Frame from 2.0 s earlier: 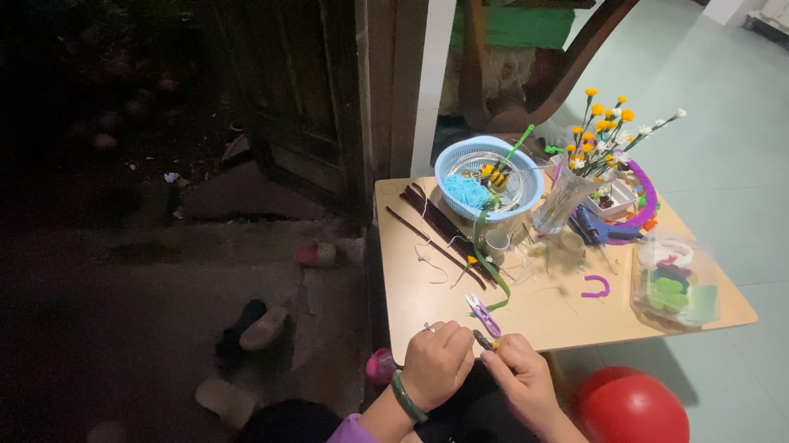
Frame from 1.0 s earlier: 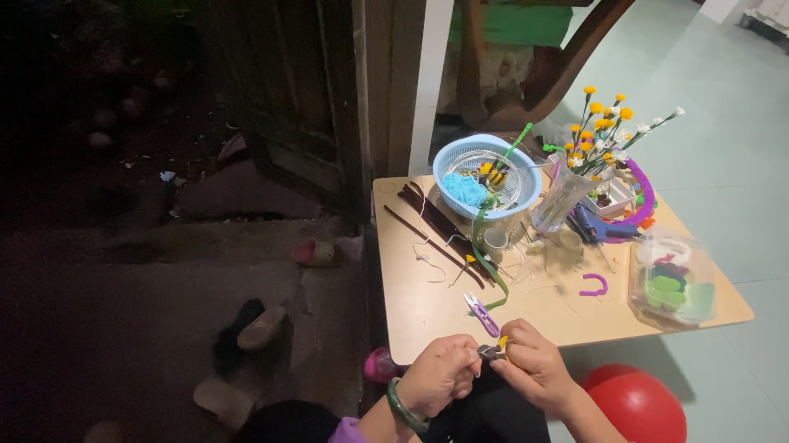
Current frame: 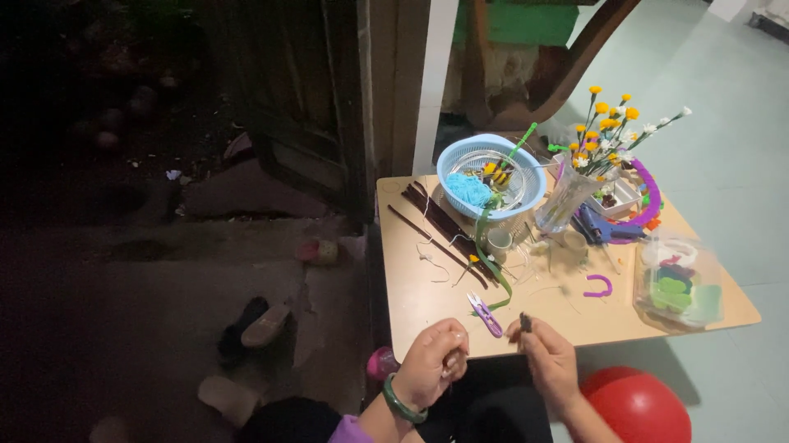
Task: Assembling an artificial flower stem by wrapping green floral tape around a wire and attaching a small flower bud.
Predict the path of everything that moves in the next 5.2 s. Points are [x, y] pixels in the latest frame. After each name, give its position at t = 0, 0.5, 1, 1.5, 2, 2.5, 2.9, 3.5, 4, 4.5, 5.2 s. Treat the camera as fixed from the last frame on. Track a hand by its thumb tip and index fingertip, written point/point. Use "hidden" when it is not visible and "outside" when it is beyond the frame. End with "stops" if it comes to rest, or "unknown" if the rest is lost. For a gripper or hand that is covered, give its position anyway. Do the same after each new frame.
yellow-handled pliers: [526, 327] [476, 338] [477, 339] [489, 333] [496, 317] [470, 334] [475, 335] [475, 339] [477, 338] [487, 353] [506, 312]
white flower bud on wire stem: [449, 367] [459, 320] [466, 325] [455, 368] [455, 323] [459, 323] [460, 323] [463, 328] [464, 332] [470, 364] [463, 338]
left hand: [461, 336]/[463, 348] [452, 334]/[450, 342] [461, 339]/[456, 347] [463, 338]/[464, 350] [449, 328]/[460, 334] [453, 329]/[448, 336] [455, 334]/[449, 342] [461, 339]/[455, 346] [458, 342]/[453, 350] [469, 361]/[467, 369] [461, 346]/[470, 350]
right hand: [522, 339]/[520, 345] [480, 349]/[474, 363] [481, 353]/[482, 366] [491, 349]/[493, 358] [502, 315]/[497, 313] [475, 346]/[472, 359] [479, 347]/[481, 360] [482, 349]/[482, 363] [485, 350]/[489, 364] [491, 363]/[504, 371] [486, 319]/[481, 309]

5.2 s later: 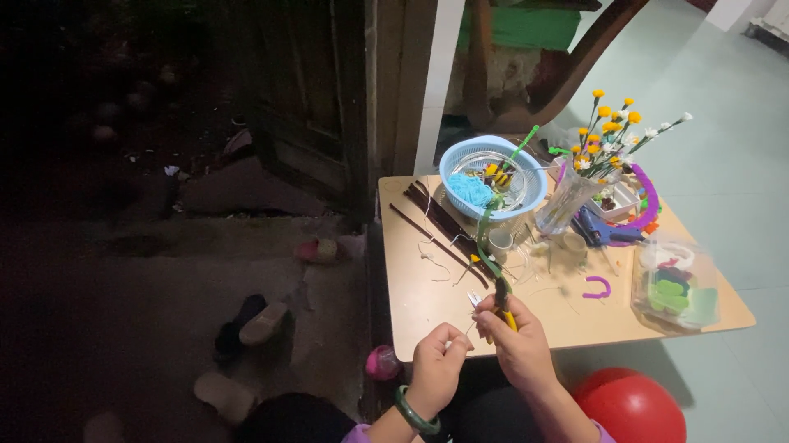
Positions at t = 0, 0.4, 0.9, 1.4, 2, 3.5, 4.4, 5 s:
yellow-handled pliers: [505, 310] [520, 310] [521, 320] [525, 324] [532, 323] [530, 281] [510, 320] [512, 307]
white flower bud on wire stem: [462, 336] [469, 335] [468, 334] [480, 339] [480, 337] [484, 350] [469, 321] [471, 320]
left hand: [460, 344]/[469, 348] [455, 325]/[473, 319] [473, 343]/[475, 336] [474, 347]/[476, 349] [474, 345]/[476, 343] [483, 371]/[486, 341] [461, 335]/[470, 312] [466, 336]/[471, 325]
right hand: [485, 317]/[481, 307] [496, 317]/[495, 309] [495, 326]/[494, 318] [496, 330]/[498, 321] [501, 327]/[505, 314] [506, 290]/[506, 276] [482, 318]/[488, 306] [483, 313]/[487, 292]

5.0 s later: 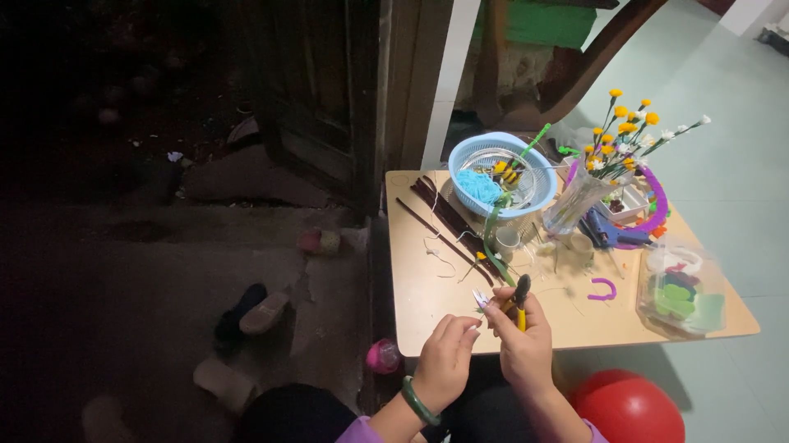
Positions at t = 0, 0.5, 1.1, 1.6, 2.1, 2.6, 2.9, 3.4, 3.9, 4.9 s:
yellow-handled pliers: [520, 308] [516, 306] [475, 330] [474, 329] [476, 329] [474, 332] [473, 338] stops
white flower bud on wire stem: [478, 319] [474, 317] [466, 305] [464, 303] [465, 305] [466, 313] [467, 322] [466, 319] [470, 320] [463, 330]
left hand: [474, 335]/[478, 324] [467, 335]/[470, 329] [457, 328]/[458, 323] [454, 326]/[454, 324] [459, 326]/[458, 324] [459, 327]/[460, 330] [455, 332]/[464, 345] [457, 328]/[465, 332] [460, 329]/[462, 318] [459, 335]/[467, 343]
right hand: [491, 312]/[496, 291] [498, 312]/[505, 291] [477, 343]/[474, 357] [476, 342]/[476, 358] [478, 340]/[486, 364] [476, 347]/[482, 365] [476, 352]/[476, 365] [482, 345]/[467, 348] [482, 351]/[473, 366] [484, 352]/[486, 368]

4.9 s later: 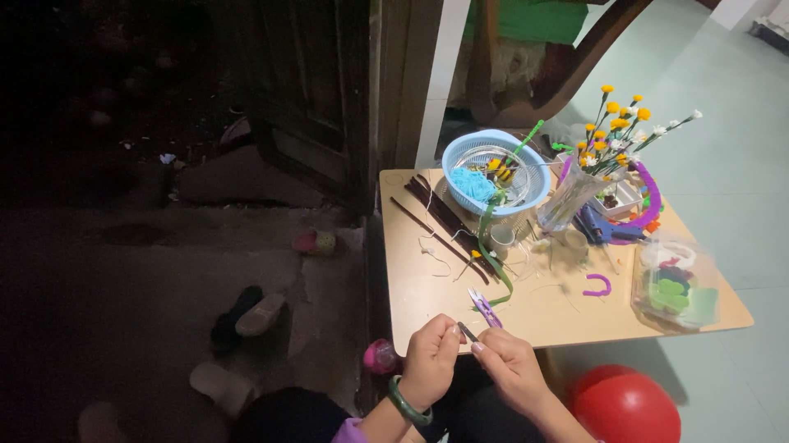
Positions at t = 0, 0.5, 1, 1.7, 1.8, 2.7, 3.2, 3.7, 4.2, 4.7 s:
yellow-handled pliers: [471, 336] [472, 335] [473, 338] [501, 327] [536, 314] [557, 304] stops
white flower bud on wire stem: [457, 329] [459, 328] [459, 330] [455, 325] [444, 317] [445, 323] [444, 319] [434, 298] [447, 311] [452, 317]
green floral tape strip: [488, 253] [488, 253] [488, 253] [488, 253] [488, 253] [491, 258] [497, 245] [504, 263] [500, 271] [490, 262]
left hand: [454, 334]/[462, 341] [453, 335]/[458, 333] [453, 335]/[463, 343] [452, 329]/[464, 335] [441, 319]/[455, 324] [428, 307]/[459, 314] [437, 317]/[453, 318] [439, 312]/[446, 304] [447, 321]/[454, 316] [449, 317]/[457, 311]
right hand: [479, 350]/[481, 366] [482, 346]/[479, 369] [481, 351]/[486, 369] [503, 341]/[505, 348] [528, 323]/[535, 335] [499, 307]/[496, 294] [521, 262]/[524, 262] [487, 305]/[484, 302] [473, 327]/[475, 329] [473, 324]/[470, 322]

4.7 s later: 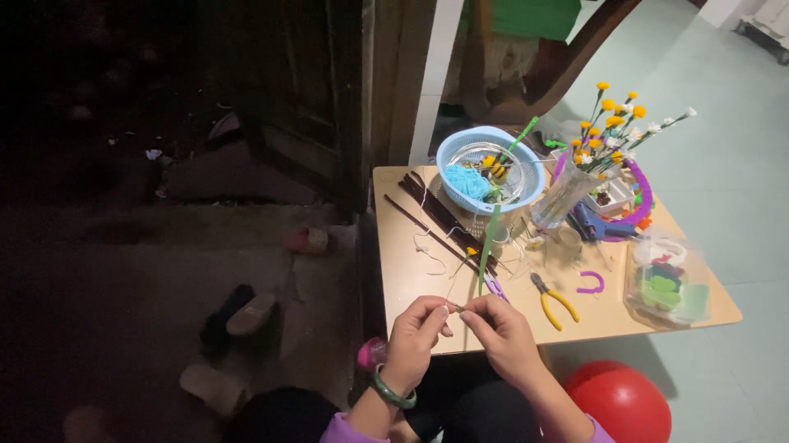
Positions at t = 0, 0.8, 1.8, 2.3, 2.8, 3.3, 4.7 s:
white flower bud on wire stem: [446, 314] [458, 317] [455, 309] [449, 314] [454, 314] [453, 315] [463, 320]
left hand: [443, 313]/[452, 308] [450, 324]/[461, 302] [453, 322]/[453, 306] [444, 321]/[446, 313] [448, 323]/[451, 309] [449, 323]/[449, 308] [459, 326]/[462, 316]

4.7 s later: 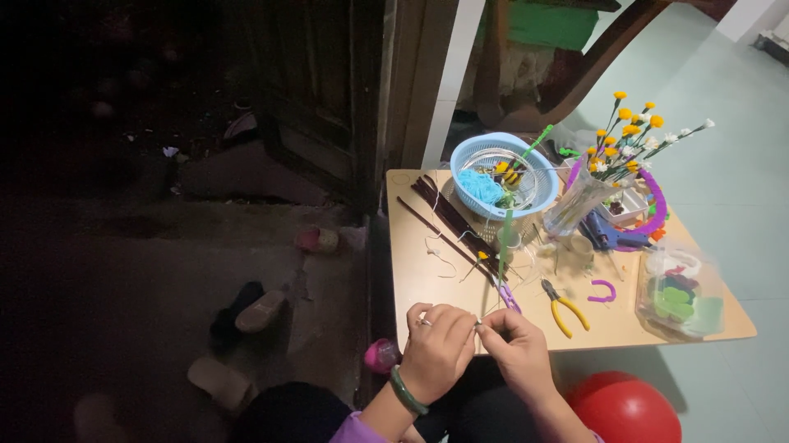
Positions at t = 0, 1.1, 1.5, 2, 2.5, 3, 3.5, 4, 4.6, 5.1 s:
white flower bud on wire stem: [476, 325] [470, 335] [474, 328] [479, 344] [479, 331] [481, 342] [480, 352] [476, 346] [477, 356] [480, 348]
green floral tape strip: [502, 265] [502, 266] [500, 268] [508, 268] [506, 269] [506, 269] [487, 270] [492, 271] [483, 271] [494, 273]
left hand: [473, 331]/[476, 321] [473, 347]/[474, 326] [468, 333]/[473, 330] [474, 350]/[477, 348] [474, 336]/[478, 331] [474, 345]/[479, 345] [480, 367]/[483, 352] [469, 347]/[472, 350] [479, 369]/[482, 362] [471, 350]/[475, 354]
right hand: [484, 332]/[482, 334] [484, 338]/[482, 337] [480, 339]/[477, 332] [489, 348]/[483, 349] [486, 339]/[483, 340] [492, 348]/[486, 347] [492, 351]/[489, 354] [486, 349]/[484, 352] [492, 356]/[490, 358] [489, 354]/[485, 355]

